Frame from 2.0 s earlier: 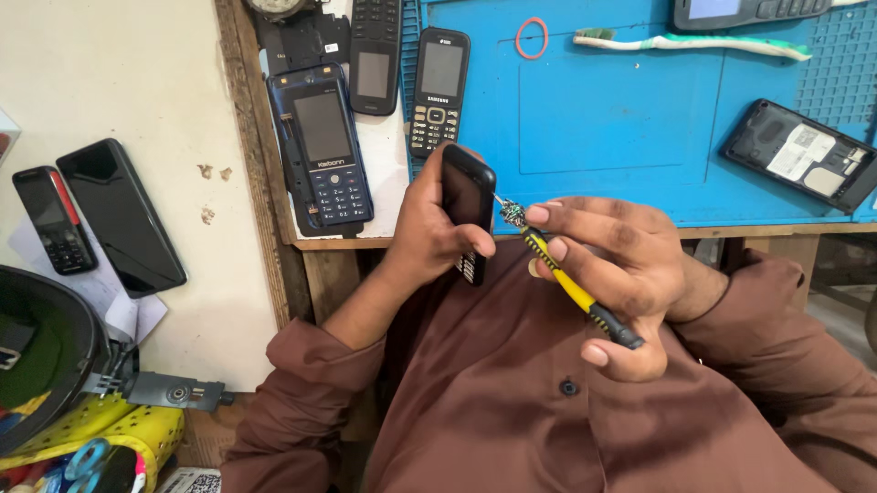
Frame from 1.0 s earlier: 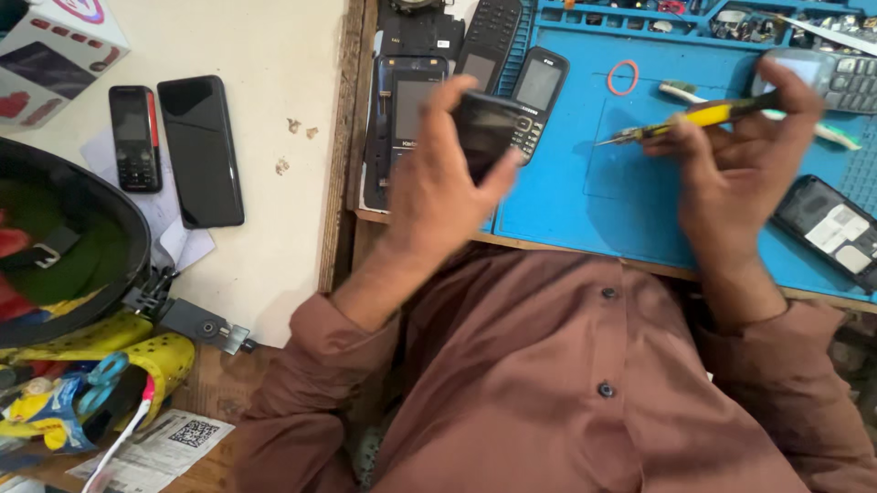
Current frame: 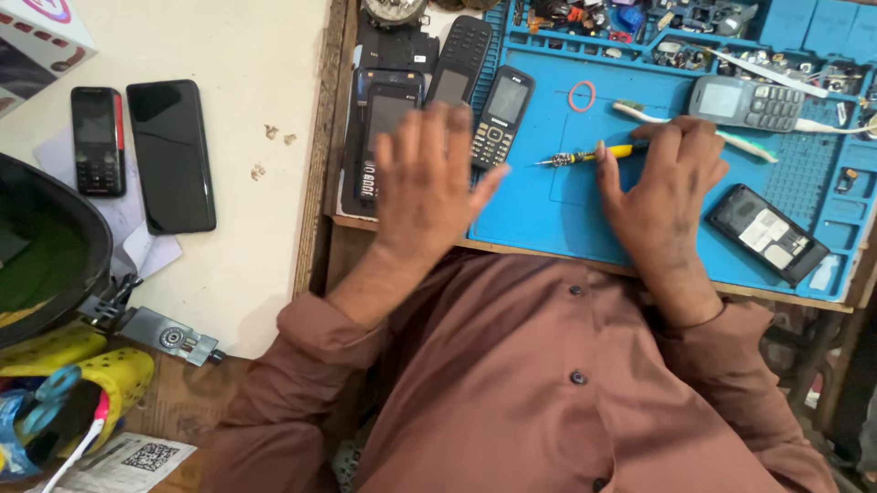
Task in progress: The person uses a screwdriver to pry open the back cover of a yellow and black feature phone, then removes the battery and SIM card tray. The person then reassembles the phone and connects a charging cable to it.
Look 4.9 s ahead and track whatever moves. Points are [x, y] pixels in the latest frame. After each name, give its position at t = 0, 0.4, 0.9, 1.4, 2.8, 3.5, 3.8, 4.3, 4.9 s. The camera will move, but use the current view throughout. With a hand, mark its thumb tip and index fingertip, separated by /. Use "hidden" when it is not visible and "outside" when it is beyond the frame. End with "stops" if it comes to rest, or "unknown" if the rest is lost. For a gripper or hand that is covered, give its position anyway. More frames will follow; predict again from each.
yellow and black screwdriver: [603, 153] [601, 162] [649, 123] stops
yellow and black feature phone: [500, 119] [507, 118] [536, 148] [587, 186] [575, 200] [573, 190] [538, 184] [528, 182] [530, 177]
left hand: [507, 167]/[457, 107] [503, 160]/[488, 119] [527, 187]/[521, 187] [558, 235]/[546, 204] [554, 226]/[564, 167] [534, 217]/[547, 171] [524, 170]/[522, 127] [519, 169]/[512, 125] [539, 183]/[519, 111]
right hand: [603, 157]/[640, 141] [592, 181]/[614, 150] [611, 173]/[650, 124] [631, 199]/[639, 130] [613, 232]/[619, 166] [625, 214]/[621, 178] [582, 220]/[575, 206] [569, 233]/[555, 203] [562, 234]/[564, 167]

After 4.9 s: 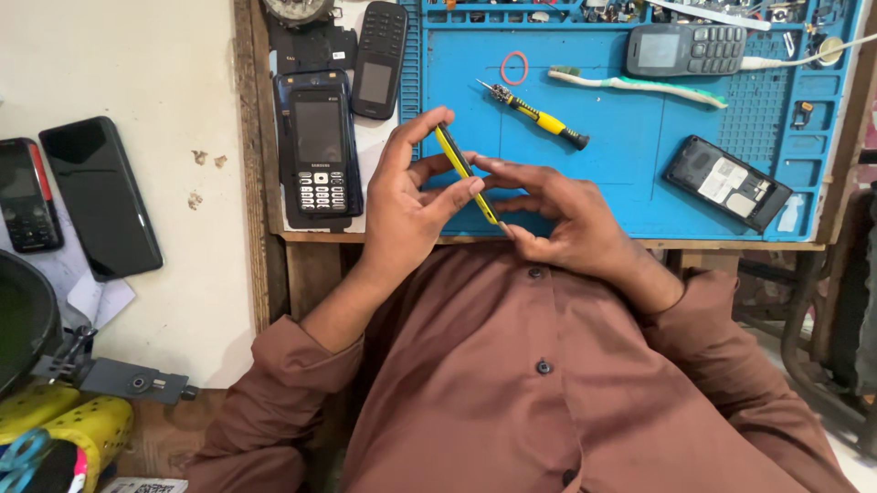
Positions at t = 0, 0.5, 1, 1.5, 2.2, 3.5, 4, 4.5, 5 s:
yellow and black feature phone: [467, 175] [471, 164] [477, 164] [478, 155] [478, 106] stops
left hand: [475, 182]/[441, 111] [494, 200]/[444, 100] [497, 203]/[457, 102] [493, 197]/[455, 92] [501, 165]/[447, 29] [500, 155]/[446, 22] stops
right hand: [507, 230]/[495, 162] [512, 223]/[492, 178] [505, 224]/[495, 157] [509, 218]/[495, 154] [511, 185]/[502, 125] [521, 174]/[503, 127] [518, 171]/[501, 125] [519, 182]/[500, 133] [517, 180]/[499, 130]

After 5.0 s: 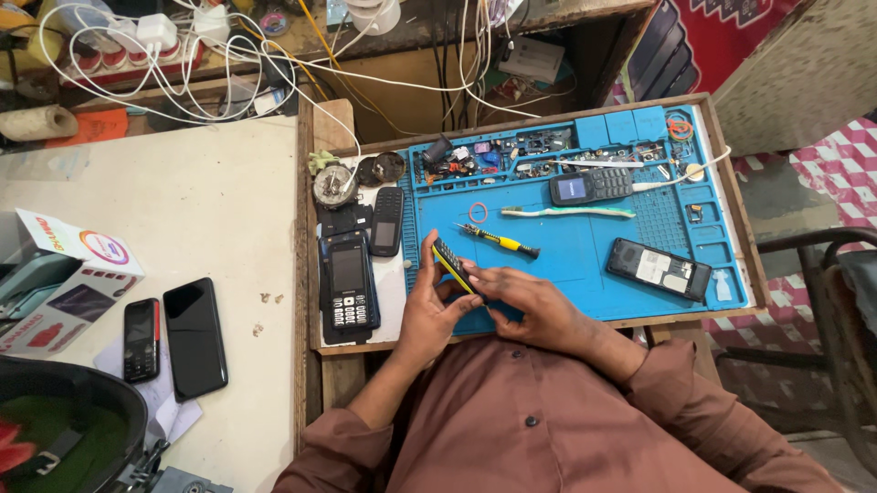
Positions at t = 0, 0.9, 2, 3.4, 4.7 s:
yellow and black feature phone: [455, 270] [458, 279] [449, 276] [468, 283] [474, 282]
left hand: [477, 299]/[431, 233] [481, 314]/[431, 244] [472, 310]/[425, 236] [478, 314]/[448, 238] [485, 312]/[459, 242]
right hand: [493, 316]/[469, 279] [492, 315]/[475, 282] [486, 317]/[466, 273] [488, 313]/[471, 261] [494, 309]/[482, 261]

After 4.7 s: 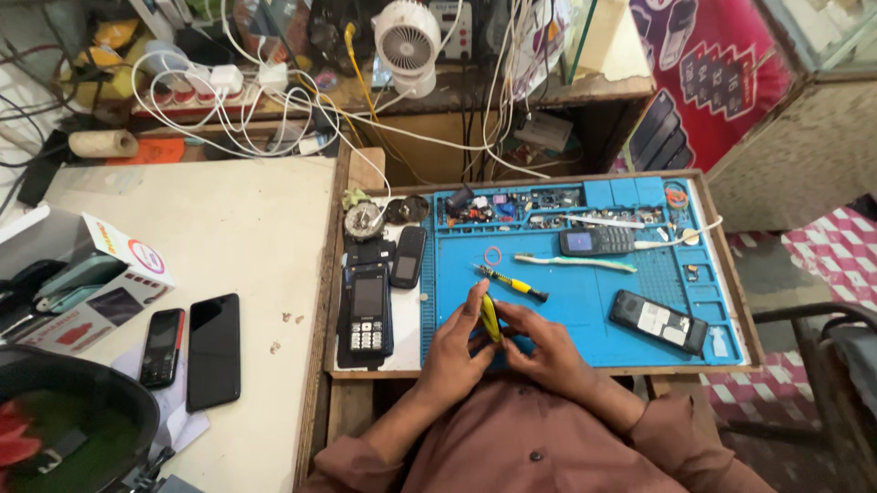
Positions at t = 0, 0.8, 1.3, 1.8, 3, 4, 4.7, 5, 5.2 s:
yellow and black screwdriver: [513, 282] [513, 293] [528, 333] [525, 357] [512, 343] [509, 350] [501, 359] stops
yellow and black feature phone: [491, 318] [464, 315] [462, 315] [448, 313] [448, 306] [464, 316] [462, 338] stops
left hand: [499, 347]/[482, 279] [485, 351]/[443, 280] [485, 351]/[440, 278] [469, 335]/[425, 282] [477, 327]/[426, 279] [486, 337]/[443, 288] [475, 346]/[442, 310] stops
right hand: [506, 347]/[499, 300] [520, 319]/[523, 290] [538, 348]/[537, 332] [534, 371]/[526, 354] [522, 360]/[517, 346] [513, 363]/[499, 336] [518, 383]/[501, 360] stops

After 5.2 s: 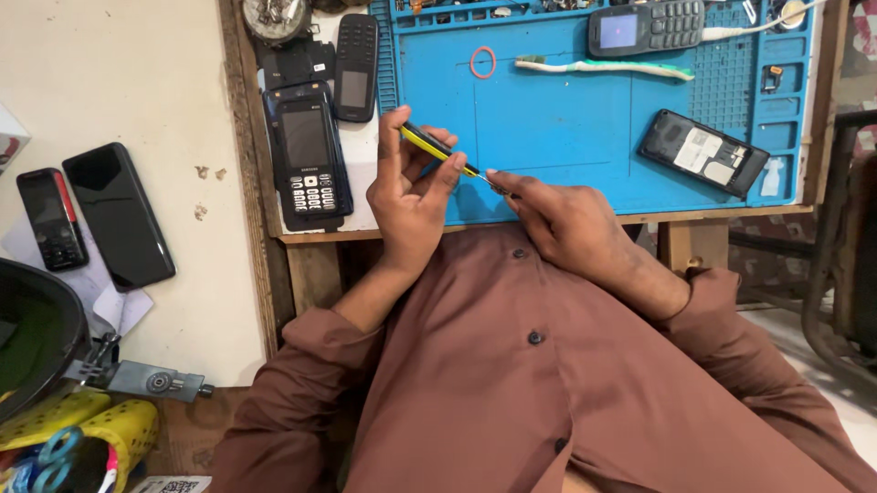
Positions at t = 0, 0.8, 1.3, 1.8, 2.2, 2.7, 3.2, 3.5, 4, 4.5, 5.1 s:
left hand: [459, 159]/[407, 107] [458, 158]/[408, 107] [456, 161]/[408, 111] [449, 160]/[408, 116] [448, 163]/[410, 115] [447, 162]/[415, 118] [449, 165]/[416, 117] [452, 165]/[418, 118] [453, 168]/[417, 116] [457, 161]/[422, 109] [451, 140]/[412, 91]
right hand: [514, 207]/[492, 177] [512, 203]/[489, 172] [506, 203]/[484, 176] [507, 205]/[484, 174] [506, 206]/[482, 173] [502, 206]/[481, 178] [500, 207]/[479, 175] [500, 206]/[477, 171] [494, 205]/[475, 170] [516, 190]/[474, 165] [501, 180]/[473, 147]

